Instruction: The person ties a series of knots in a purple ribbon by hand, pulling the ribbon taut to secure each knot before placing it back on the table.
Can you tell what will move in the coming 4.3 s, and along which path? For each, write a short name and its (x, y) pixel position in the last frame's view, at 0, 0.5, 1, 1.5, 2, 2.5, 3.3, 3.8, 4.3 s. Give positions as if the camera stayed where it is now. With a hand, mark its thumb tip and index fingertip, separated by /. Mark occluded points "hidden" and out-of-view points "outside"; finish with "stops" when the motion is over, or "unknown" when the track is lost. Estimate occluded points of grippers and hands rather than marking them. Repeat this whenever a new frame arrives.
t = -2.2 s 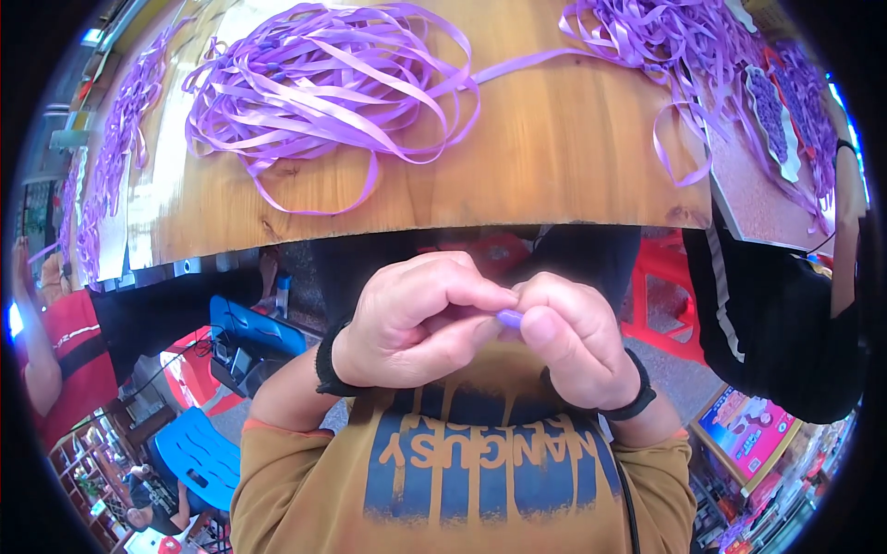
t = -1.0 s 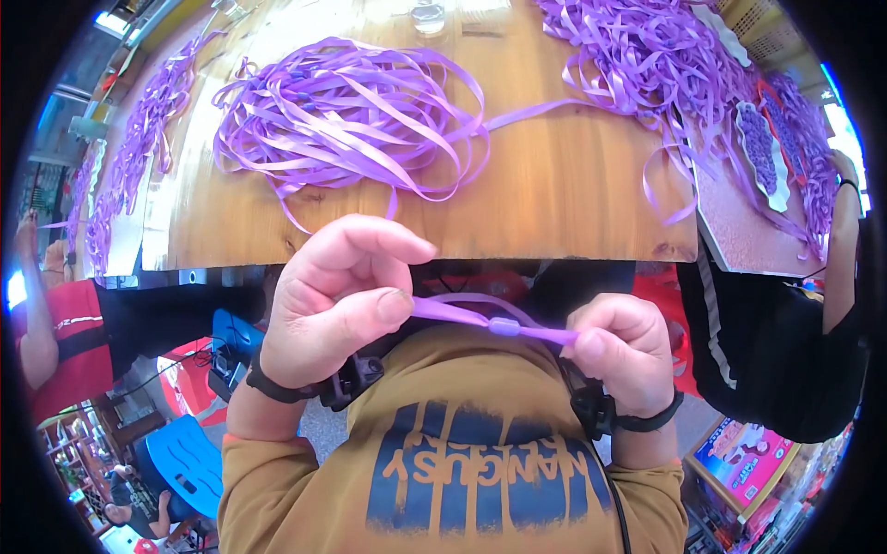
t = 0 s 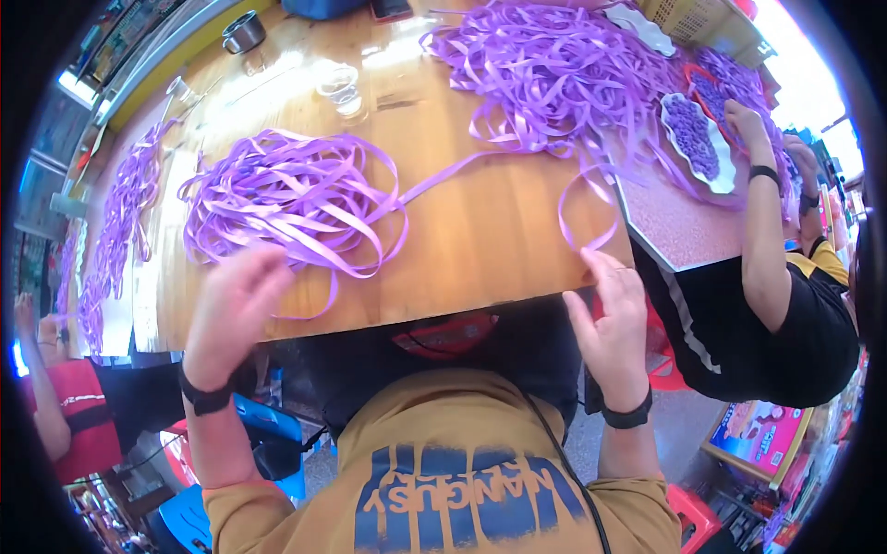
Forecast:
purple ribbon with plastic clasp: (513, 151) (513, 151) (513, 151) (532, 176) (538, 231) (444, 335) (445, 385) (496, 407) (488, 386)
left hand: (284, 280)/(281, 258) (321, 231)/(322, 223) (440, 239)/(435, 203) (444, 274)/(429, 255) (500, 387)/(514, 376) (231, 314)/(253, 321) (339, 380)/(331, 340) (477, 417)/(483, 413) (422, 398)/(427, 393)
right hand: (579, 296)/(591, 252) (574, 295)/(584, 245) (576, 310)/(579, 276) (589, 311)/(593, 301) (560, 376)/(567, 346) (614, 349)/(595, 314) (547, 411)/(547, 389) (519, 414)/(513, 380) (584, 384)/(587, 365)

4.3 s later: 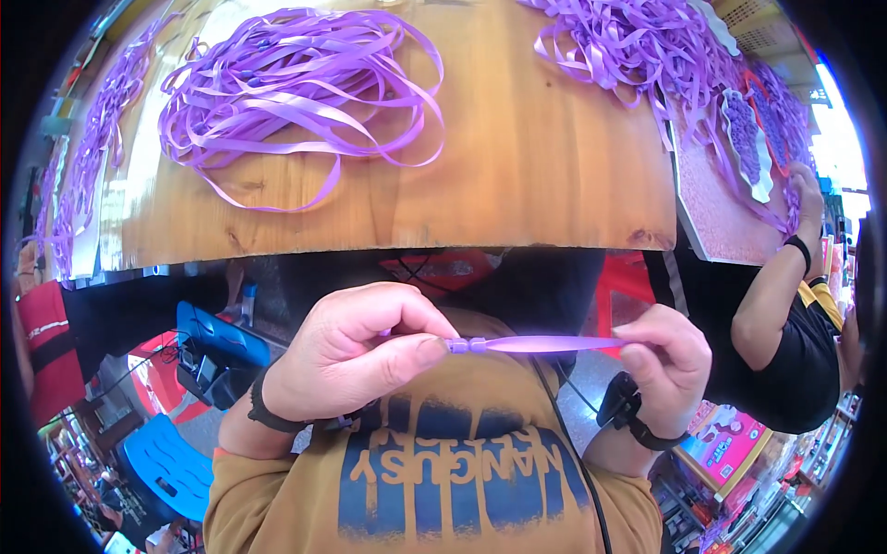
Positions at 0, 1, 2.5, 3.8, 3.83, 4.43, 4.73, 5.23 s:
purple ribbon with plastic clasp: (520, 343) (538, 325) (488, 328) (507, 322) (512, 322) (518, 330) (514, 330) (509, 326)
left hand: (438, 352)/(443, 344) (440, 336)/(456, 299) (477, 336)/(471, 336) (480, 348)/(488, 338) (482, 351)/(491, 341) (491, 353)/(499, 345) (487, 359)/(492, 351) (469, 351)/(472, 344)
right hand: (619, 356)/(623, 335) (605, 362)/(602, 340) (491, 326)/(496, 309) (508, 343)/(515, 340) (508, 343)/(518, 341) (516, 349)/(525, 350) (510, 351)/(519, 347) (503, 349)/(512, 339)

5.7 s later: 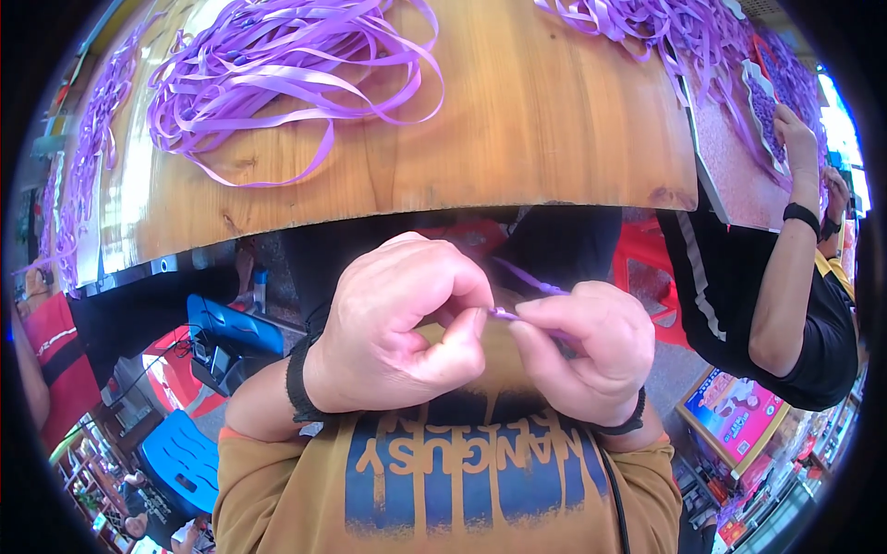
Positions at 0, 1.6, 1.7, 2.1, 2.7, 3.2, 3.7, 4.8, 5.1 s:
purple ribbon with plastic clasp: (524, 294) (549, 337) (556, 334) (465, 297) (447, 305) (520, 326) (564, 299) (559, 297) (528, 312)
left hand: (461, 315)/(469, 308) (485, 353)/(489, 339) (469, 341)/(467, 333) (262, 283)/(270, 286) (310, 314)/(308, 316) (500, 331)/(491, 324) outside (529, 315)/(535, 293) (498, 319)/(495, 315)
right hand: (516, 320)/(530, 313) (659, 344)/(666, 334) (702, 324)/(705, 318) (792, 307)/(778, 312) (682, 303)/(688, 282) (524, 341)/(516, 299) (580, 306)/(580, 299) (566, 307)/(564, 279) (526, 320)/(537, 300)

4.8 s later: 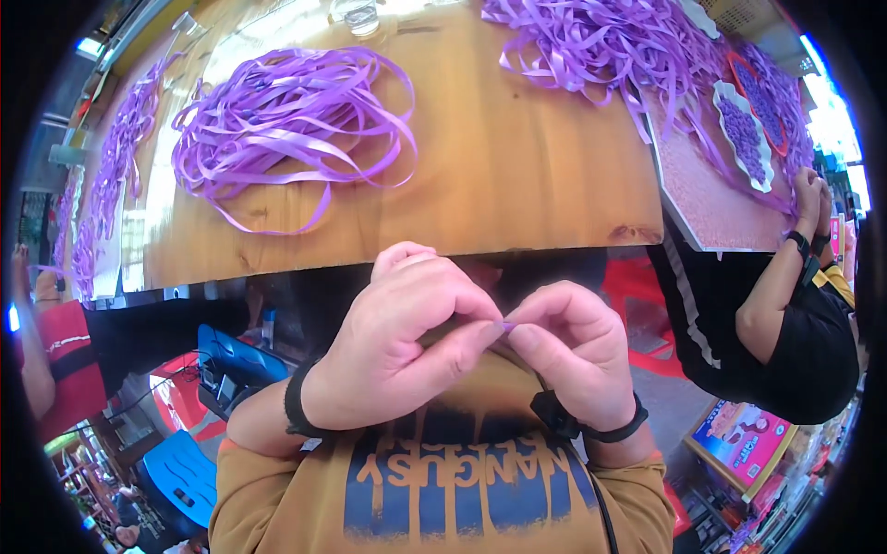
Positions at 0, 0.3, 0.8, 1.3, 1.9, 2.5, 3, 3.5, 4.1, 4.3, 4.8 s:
purple ribbon with plastic clasp: (507, 327) (479, 339) (471, 333) (473, 314) (485, 321) (473, 347) (467, 342) (477, 339) (507, 342) (510, 345) (494, 341)
left hand: (481, 342)/(484, 323) (452, 345)/(452, 342) (451, 336)/(448, 331) (457, 308)/(458, 297) (472, 342)/(472, 335) (458, 335)/(465, 337) (462, 353)/(467, 336) (460, 350)/(461, 340) (485, 337)/(497, 327) (490, 345)/(495, 339) (470, 342)/(480, 334)
right hand: (515, 335)/(513, 312) (482, 347)/(486, 329) (479, 338)/(481, 326) (471, 328)/(470, 315) (491, 334)/(485, 314) (487, 350)/(475, 333) (486, 352)/(474, 333) (486, 346)/(485, 333) (506, 339)/(515, 326) (511, 340)/(521, 328) (498, 349)/(510, 339)

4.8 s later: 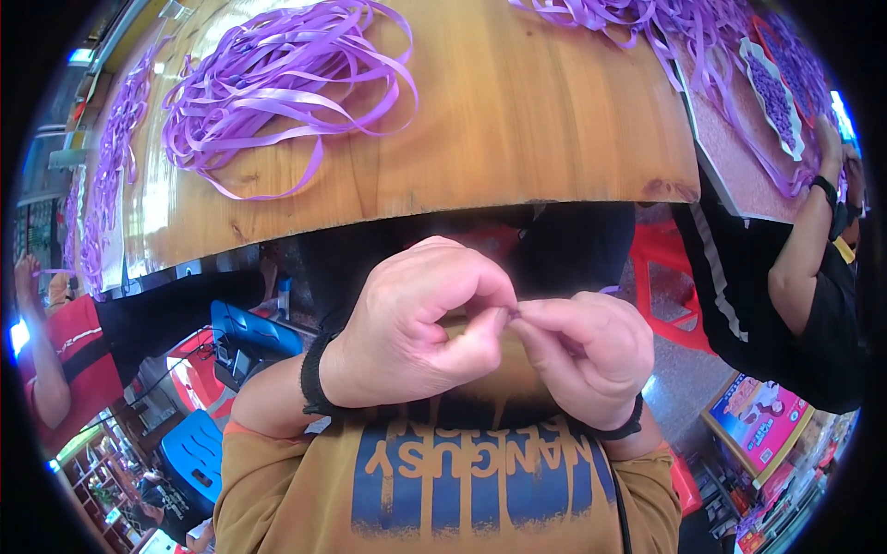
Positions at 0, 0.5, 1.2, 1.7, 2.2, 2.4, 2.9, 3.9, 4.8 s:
purple ribbon with plastic clasp: (513, 313) (517, 328) (512, 336) (574, 325) (496, 334) (458, 360) (445, 365) (338, 262) (446, 261)
left hand: (485, 314)/(497, 304) (458, 321)/(487, 300) (467, 340)/(496, 310) (459, 355)/(475, 346) (407, 350)/(416, 332) (438, 382)/(450, 361) (408, 373)/(409, 365) (136, 281)/(134, 262) (139, 267)/(137, 259)
right hand: (518, 322)/(532, 312) (527, 339)/(538, 335) (517, 357)/(531, 352) (797, 284)/(781, 297) (659, 289)/(690, 245) (498, 400)/(479, 344) (484, 371)/(494, 373) (809, 268)/(803, 274) (746, 329)/(709, 302)

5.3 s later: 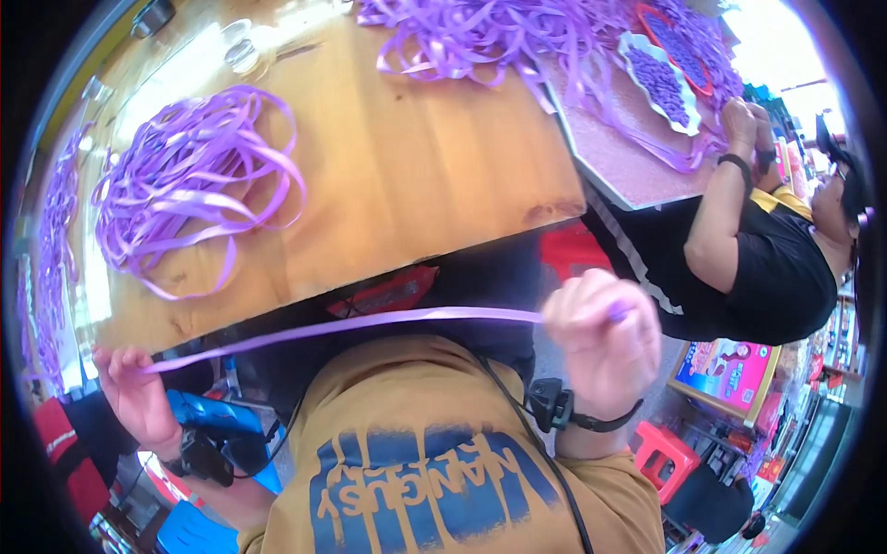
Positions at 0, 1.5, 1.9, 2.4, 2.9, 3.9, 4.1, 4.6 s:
purple ribbon with plastic clasp: (353, 323) (372, 371) (374, 371) (369, 367) (352, 348) (378, 380) stops
left hand: (100, 368)/(95, 347) (341, 373)/(360, 359) (356, 379)/(363, 360) (357, 374)/(355, 362) (364, 381)/(360, 379) (382, 393)/(370, 373) (380, 389)/(368, 371) (373, 384)/(368, 376)
right hand: (636, 321)/(579, 324) (389, 374)/(394, 398) (382, 368)/(394, 396) (375, 362)/(399, 393) (376, 376)/(408, 399) (379, 367)/(407, 410) (377, 372)/(405, 409) (375, 375)/(397, 408)

